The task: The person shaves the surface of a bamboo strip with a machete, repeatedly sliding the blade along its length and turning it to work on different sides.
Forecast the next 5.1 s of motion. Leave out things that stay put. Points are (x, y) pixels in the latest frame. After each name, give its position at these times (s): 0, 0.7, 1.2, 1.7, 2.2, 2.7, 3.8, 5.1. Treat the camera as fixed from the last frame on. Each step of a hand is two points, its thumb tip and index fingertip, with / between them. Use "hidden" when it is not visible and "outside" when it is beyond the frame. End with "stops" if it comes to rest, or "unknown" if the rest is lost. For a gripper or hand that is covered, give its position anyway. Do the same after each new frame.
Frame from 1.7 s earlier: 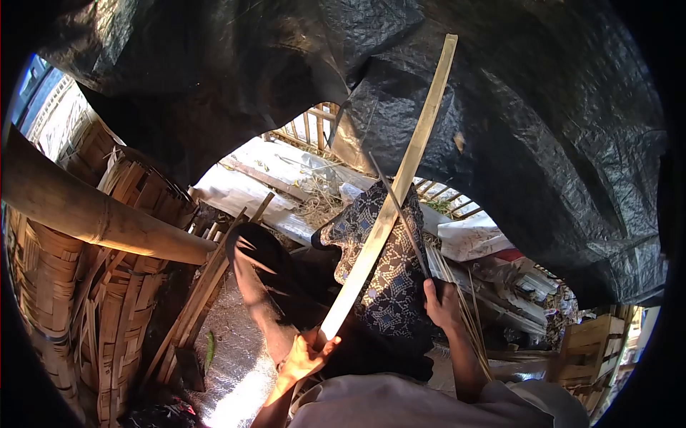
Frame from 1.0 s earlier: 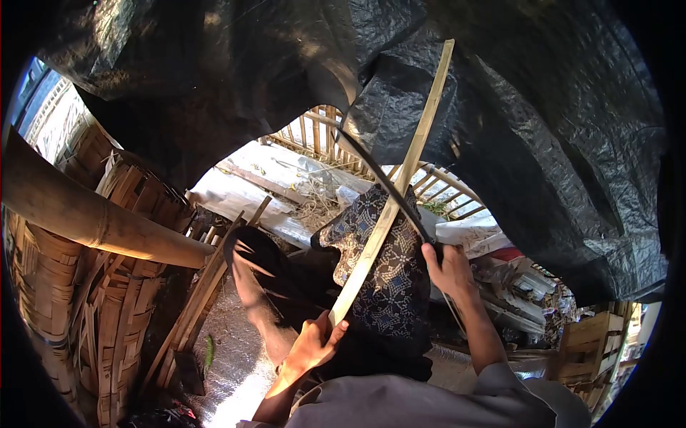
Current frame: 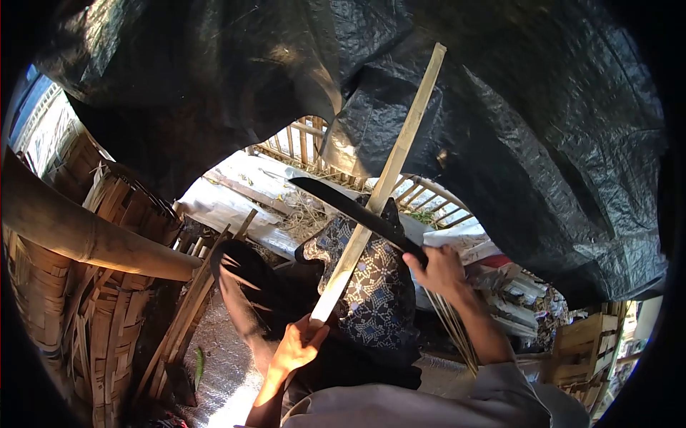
long pale bamboo strip: (381, 198) (376, 202) (373, 202) (371, 203) (367, 207) (360, 199) (344, 207) (353, 208)
dark-bladed machete: (362, 216) (338, 281) (344, 240) (364, 206) (395, 157) (364, 207) (346, 240) (362, 215)
left hand: (326, 330)/(321, 326) (324, 339)/(317, 333) (314, 334)/(314, 337) (310, 334)/(309, 338) (302, 339)/(303, 343) (292, 332)/(290, 335) (268, 353)/(270, 343) (264, 354)/(265, 345)
right hand: (403, 260)/(420, 260) (391, 280)/(414, 260) (401, 248)/(420, 240) (405, 226)/(426, 233) (420, 202)/(435, 217) (404, 232)/(422, 226) (392, 244)/(418, 236) (416, 219)/(434, 226)

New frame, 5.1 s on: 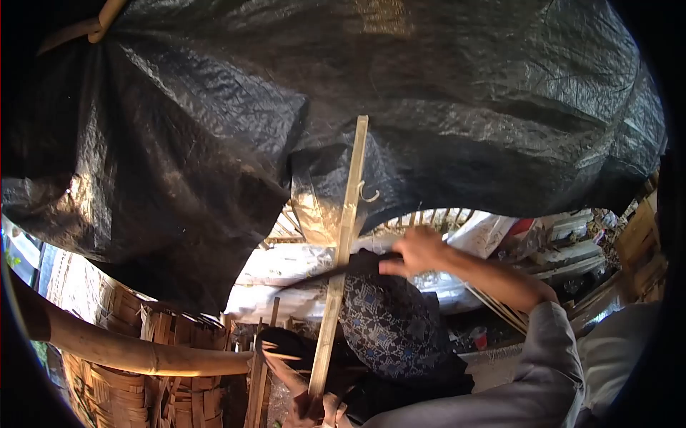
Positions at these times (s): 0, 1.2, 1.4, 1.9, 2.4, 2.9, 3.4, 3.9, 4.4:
long pale bamboo strip: (341, 265) (343, 265) (369, 275) (369, 270) (363, 279) (365, 272) (366, 284) (366, 277) (367, 264)
dark-bladed machete: (338, 272) (337, 281) (343, 320) (343, 295) (344, 321) (348, 283) (335, 275) (350, 283) (347, 283)
left hand: (315, 406)/(313, 398) (341, 307)/(344, 317) (361, 332)/(363, 336) (365, 338)/(366, 348) (365, 335)/(368, 347) (362, 349)/(365, 359) (367, 309)/(370, 311) (370, 297)/(375, 312) (369, 288)/(379, 302)
right hand: (382, 254)/(410, 248) (385, 295)/(395, 274) (393, 315)/(404, 287) (390, 291)/(405, 269) (388, 301)/(409, 279) (393, 283)/(409, 259) (382, 287)/(394, 261) (394, 280)/(405, 256) (393, 284)/(399, 260)

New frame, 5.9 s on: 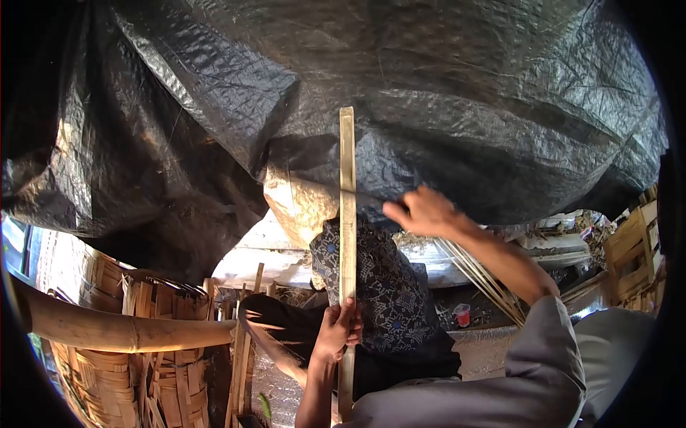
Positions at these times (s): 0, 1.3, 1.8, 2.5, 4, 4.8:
long pale bamboo strip: (348, 280) (338, 298) (339, 294) (341, 294) (342, 296) (327, 303)
dark-bladed machete: (343, 193) (319, 240) (308, 277) (317, 244) (317, 285) (321, 248)
left hand: (349, 297)/(356, 317) (341, 314)/(346, 334) (342, 317)/(348, 336) (345, 316)/(350, 335) (346, 319)/(352, 336) (327, 328)/(339, 330)
right hand: (384, 217)/(408, 220) (358, 257)/(385, 247) (360, 271)/(382, 255) (363, 258)/(387, 244) (361, 278)/(382, 256) (371, 270)/(386, 258)

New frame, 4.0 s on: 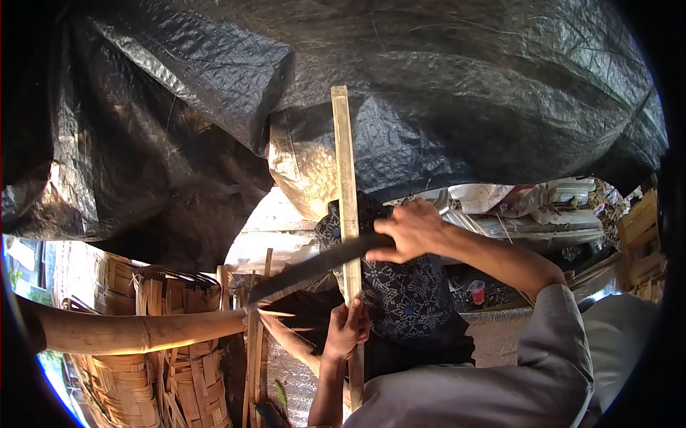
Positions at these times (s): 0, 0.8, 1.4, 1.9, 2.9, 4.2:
long pale bamboo strip: (352, 273) (336, 282) (365, 276) (364, 260) stops
dark-bladed machete: (324, 263) (327, 223) (338, 275) (331, 250) (331, 269) (336, 277)
left hand: (357, 298)/(364, 316) (337, 308)/(350, 310) (373, 277)/(371, 282) (372, 264)/(370, 279) stops
right hand: (370, 253)/(391, 229) (380, 243)/(396, 230) (387, 276)/(406, 244) (382, 255)/(396, 228) (381, 248)/(405, 228) (386, 264)/(405, 233)

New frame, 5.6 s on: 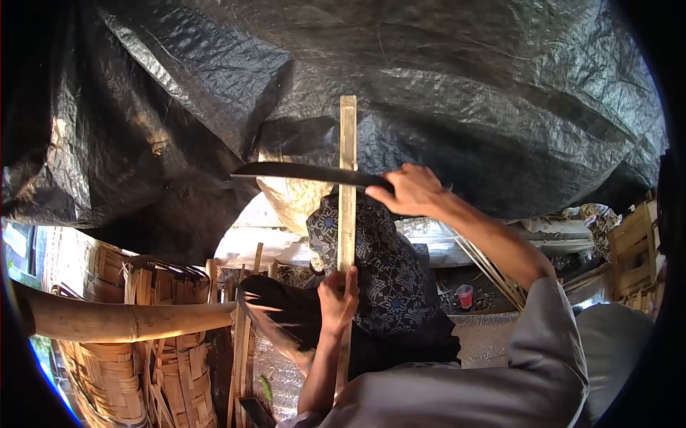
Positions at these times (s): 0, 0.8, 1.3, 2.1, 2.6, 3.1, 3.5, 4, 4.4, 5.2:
long pale bamboo strip: (346, 267) (348, 267) (348, 269) (341, 265) (335, 260) (348, 266) (348, 274) (348, 267) (349, 265) (362, 252)
dark-bladed machete: (322, 173) (336, 102) (328, 261) (324, 138) (309, 229) (322, 259) (327, 238) (320, 163) (325, 199) (406, 225)
left hand: (353, 269)/(353, 290) (358, 273)/(356, 290) (354, 285)/(354, 302) (344, 258)/(349, 277) (342, 251)/(342, 269) (352, 261)/(354, 277) (351, 273)/(358, 289) (354, 262)/(355, 280) (355, 257)/(357, 276) (370, 258)/(363, 269)
right hand: (366, 203)/(394, 202) (371, 152)/(396, 158) (379, 256)/(400, 233) (367, 173)/(393, 175) (359, 235)/(379, 216) (370, 242)/(391, 218) (380, 229)/(400, 210) (372, 188)/(397, 186) (373, 196)/(395, 183) (415, 231)/(424, 253)

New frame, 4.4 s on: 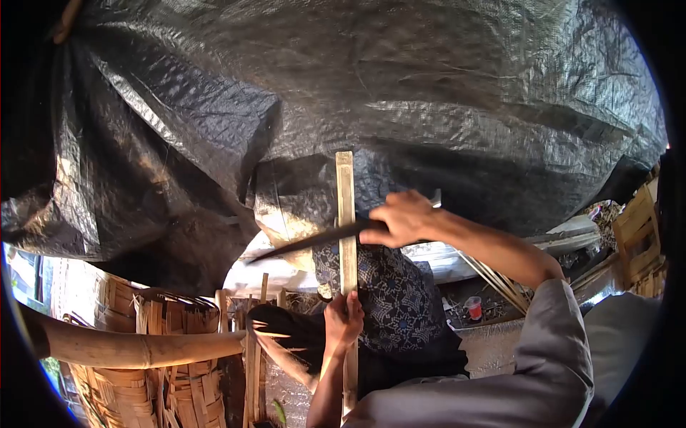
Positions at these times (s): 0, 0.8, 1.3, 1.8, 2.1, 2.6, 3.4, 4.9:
long pale bamboo strip: (349, 297) (360, 286) (367, 294) (362, 279) (364, 286) (364, 281) (363, 284) (355, 282)
dark-bladed machete: (322, 238) (405, 251) (432, 244) (367, 232) (335, 289) (328, 287) (337, 305) (329, 319)
left hand: (354, 291)/(358, 307) (367, 291)/(362, 301) (350, 358)/(350, 356) (363, 313)/(363, 316) (359, 337)/(360, 335) (353, 357)/(360, 368) (358, 352)/(361, 365) (359, 349)/(361, 362)
right hand: (367, 233)/(389, 216) (414, 258)/(425, 277) (449, 259)/(447, 282) (410, 282)/(421, 281) (381, 303)/(396, 280) (376, 312)/(394, 291) (382, 317)/(402, 292) (386, 312)/(408, 295)

